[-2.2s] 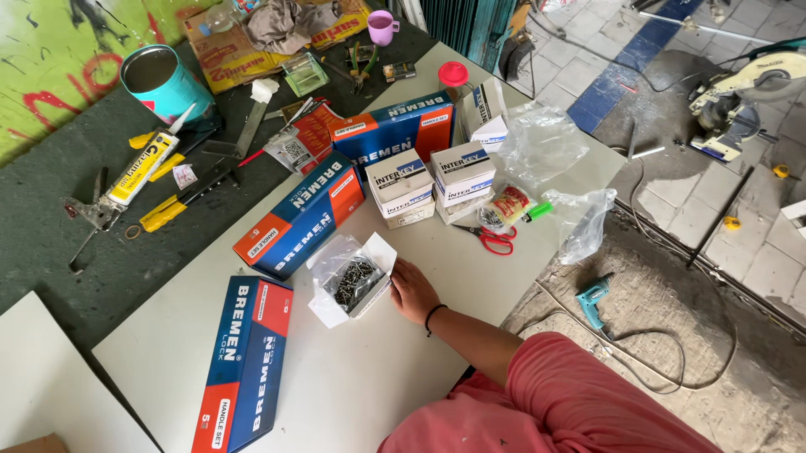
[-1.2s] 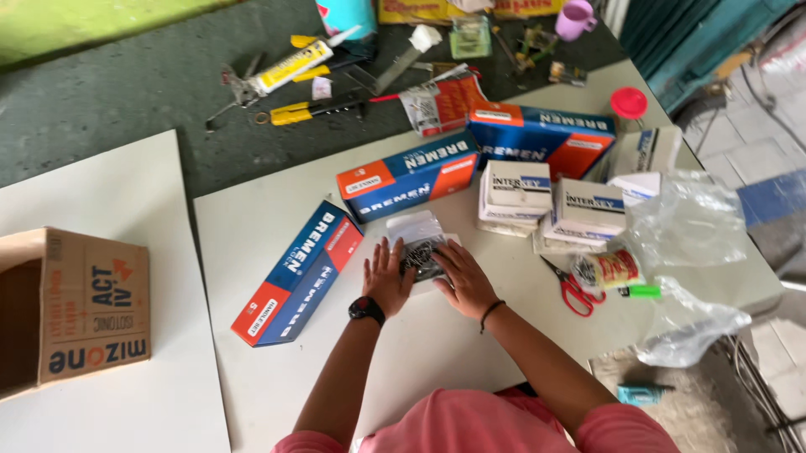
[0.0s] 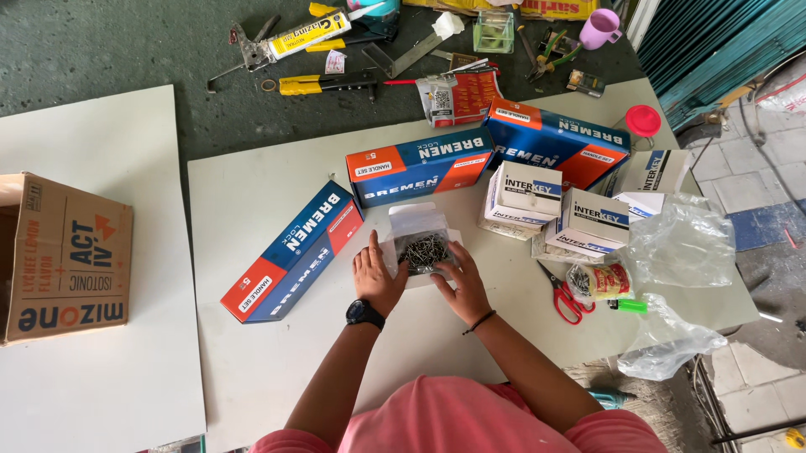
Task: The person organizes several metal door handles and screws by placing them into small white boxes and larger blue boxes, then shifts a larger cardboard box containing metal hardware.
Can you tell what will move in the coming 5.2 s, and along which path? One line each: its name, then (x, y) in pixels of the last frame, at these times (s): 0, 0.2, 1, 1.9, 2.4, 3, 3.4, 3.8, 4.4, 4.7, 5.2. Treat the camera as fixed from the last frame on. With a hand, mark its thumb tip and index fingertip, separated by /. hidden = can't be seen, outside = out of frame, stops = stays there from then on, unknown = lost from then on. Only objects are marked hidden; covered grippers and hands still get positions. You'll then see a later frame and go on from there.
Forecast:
small white open box: (422, 252) (423, 249) (418, 249) (423, 288) (438, 321) (424, 332) (371, 312) (351, 313) (342, 308) stops
clear plastic rivet bag: (422, 249) (422, 246) (415, 252) (421, 278) (446, 310) (495, 288) (505, 276) (494, 284) (501, 285) (484, 286) (459, 264)
heap of metal rivets: (423, 252) (426, 251) (414, 253) (417, 285) (438, 319) (486, 291) (499, 280) (491, 288) (498, 285) (482, 288) (455, 254)
left hand: (410, 268)/(376, 233) (413, 270)/(389, 237) (405, 290)/(392, 245) (422, 338)/(387, 258) (413, 365)/(408, 285) (399, 371)/(394, 302) (363, 355)/(335, 306) (350, 360)/(304, 308) (463, 276)/(455, 283) (467, 276)/(455, 280) (438, 235)/(441, 250)
right hand: (430, 279)/(434, 267) (430, 279)/(432, 273) (412, 288)/(410, 245) (432, 277)/(428, 273) (475, 304)/(468, 306) (539, 285)/(532, 284) (528, 271)/(528, 271) (519, 283)/(524, 270) (531, 289)/(529, 292) (509, 294)/(510, 286) (494, 267)/(487, 260)

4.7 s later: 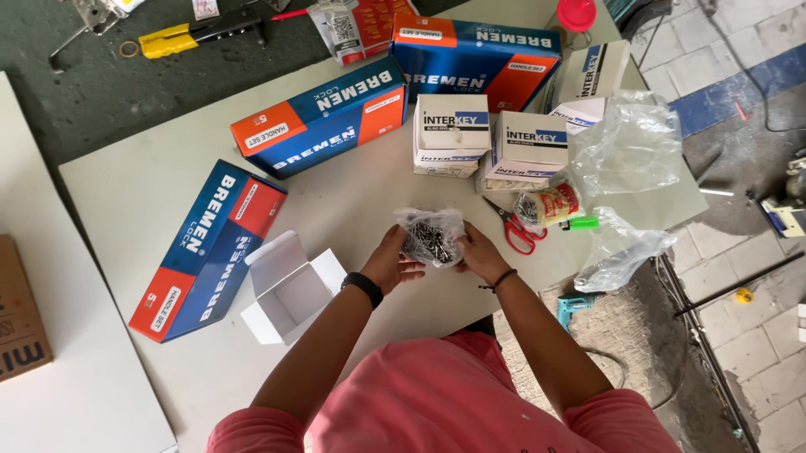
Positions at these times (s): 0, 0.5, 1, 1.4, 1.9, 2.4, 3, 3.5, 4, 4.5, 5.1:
clear plastic rivet bag: (431, 237) (399, 219) (392, 232) (390, 238) (385, 243) (389, 227) (460, 180) (476, 225) (449, 226) stops
heap of metal rivets: (431, 238) (395, 207) (393, 225) (394, 231) (389, 245) (397, 242) (375, 222) stops
brown Mizone cardboard box: (20, 312) (20, 312) (20, 312) (20, 312) (20, 312) (20, 312) (20, 312) (20, 312) (20, 312) outside outside
left hand: (407, 232)/(399, 236) (363, 196)/(376, 209) (384, 211)/(356, 206) (359, 199)/(365, 198) (342, 228)/(332, 217) (402, 295)/(357, 255) (417, 283)/(403, 229) (397, 256)/(406, 235) (336, 305)/(337, 276) outside outside
right hand: (457, 241)/(458, 230) (434, 216)/(428, 208) (414, 191)/(423, 191) (411, 198)/(409, 188) (419, 203)/(413, 197) (427, 187)/(421, 185) (557, 193)/(556, 183) (503, 272)/(495, 264) (359, 276)/(353, 242) stops

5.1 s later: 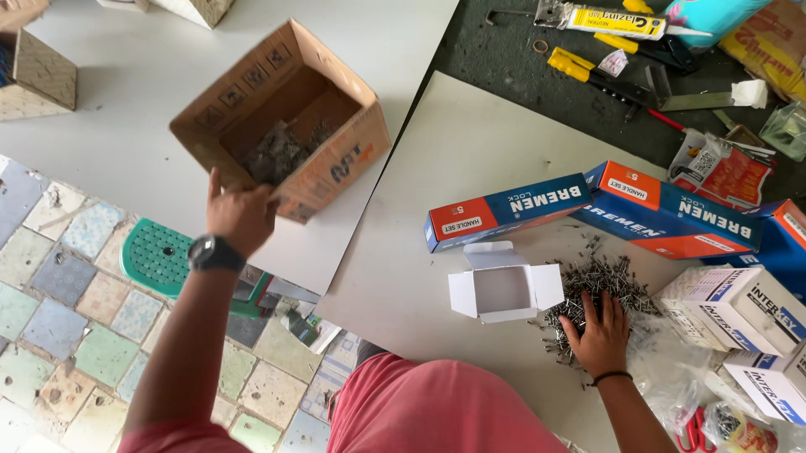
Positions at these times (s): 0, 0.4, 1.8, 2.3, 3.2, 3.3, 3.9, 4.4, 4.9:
small white open box: (502, 288) (502, 288) (499, 285) (504, 313) (519, 336) (518, 334) (525, 434) stops
brown Mizone cardboard box: (283, 123) (311, 222) (318, 228) (326, 250) (346, 300) (347, 305) (335, 292) (321, 249) (307, 246)
left hand: (280, 210)/(275, 211) (302, 326)/(313, 327) (245, 273)/(250, 269) unknown
right hand: (563, 325)/(585, 298) (566, 329)/(587, 298) (537, 296)/(551, 275) (547, 333)/(546, 323) (551, 345)/(567, 322) (550, 344)/(566, 319) (436, 374)/(425, 363) (316, 309)/(323, 296) (559, 374)/(552, 344)

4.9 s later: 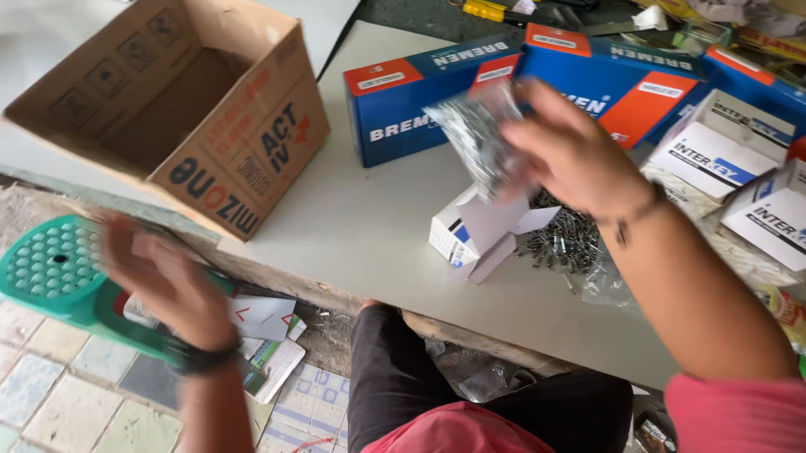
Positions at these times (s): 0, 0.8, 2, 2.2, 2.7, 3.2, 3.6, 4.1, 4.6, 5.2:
small white open box: (479, 232) (490, 226) (457, 219) stops
brown Mizone cardboard box: (176, 113) (176, 113) (189, 120) (200, 115) (227, 123) (230, 120) (207, 122) (219, 117) (234, 143) (273, 129)
small zip bag of screws: (481, 138) (506, 255) (463, 258) stops
bunch of zip bags of bluish screws: hidden hidden hidden hidden hidden hidden (333, 72) (396, 180) stops
left hand: (180, 249)/(129, 229) (467, 239)/(446, 200) (116, 150)/(14, 131) (152, 220)/(54, 201) (225, 246)/(120, 228) (217, 246)/(110, 225) (203, 247)/(111, 220) (216, 244)/(135, 227) (301, 265)/(316, 271) (324, 250)/(309, 238)
right hand: (508, 142)/(494, 124) (528, 259)/(517, 236) (546, 279)/(516, 255) (382, 200)/(354, 187) (212, 218)/(168, 174) (215, 195)/(187, 138) (342, 82)/(332, 34) (410, 199)/(402, 169) (280, 81)/(288, 78) (343, 56)/(303, 23)

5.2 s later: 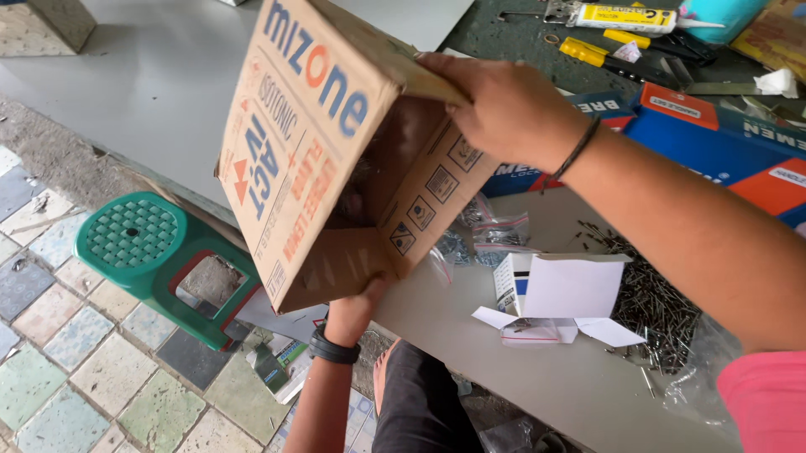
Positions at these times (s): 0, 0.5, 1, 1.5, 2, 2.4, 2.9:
brown Mizone cardboard box: (355, 151) (334, 121) (318, 129) (336, 125) (340, 115) (332, 116) (335, 132)
bunch of zip bags of silver screws: hidden hidden hidden hidden hidden (362, 189) (451, 240)
left hand: (381, 281)/(367, 265) (338, 219)/(325, 214) (352, 242)/(341, 229) (361, 248)/(344, 229) (361, 245)/(344, 227) (360, 242)/(343, 225) (359, 237)/(343, 220)
right hand: (455, 103)/(420, 63) (468, 154)/(452, 97) (386, 108)/(383, 71) (293, 179)/(292, 152) (261, 158)/(257, 119) (378, 187)/(350, 143) (474, 225)/(449, 213)

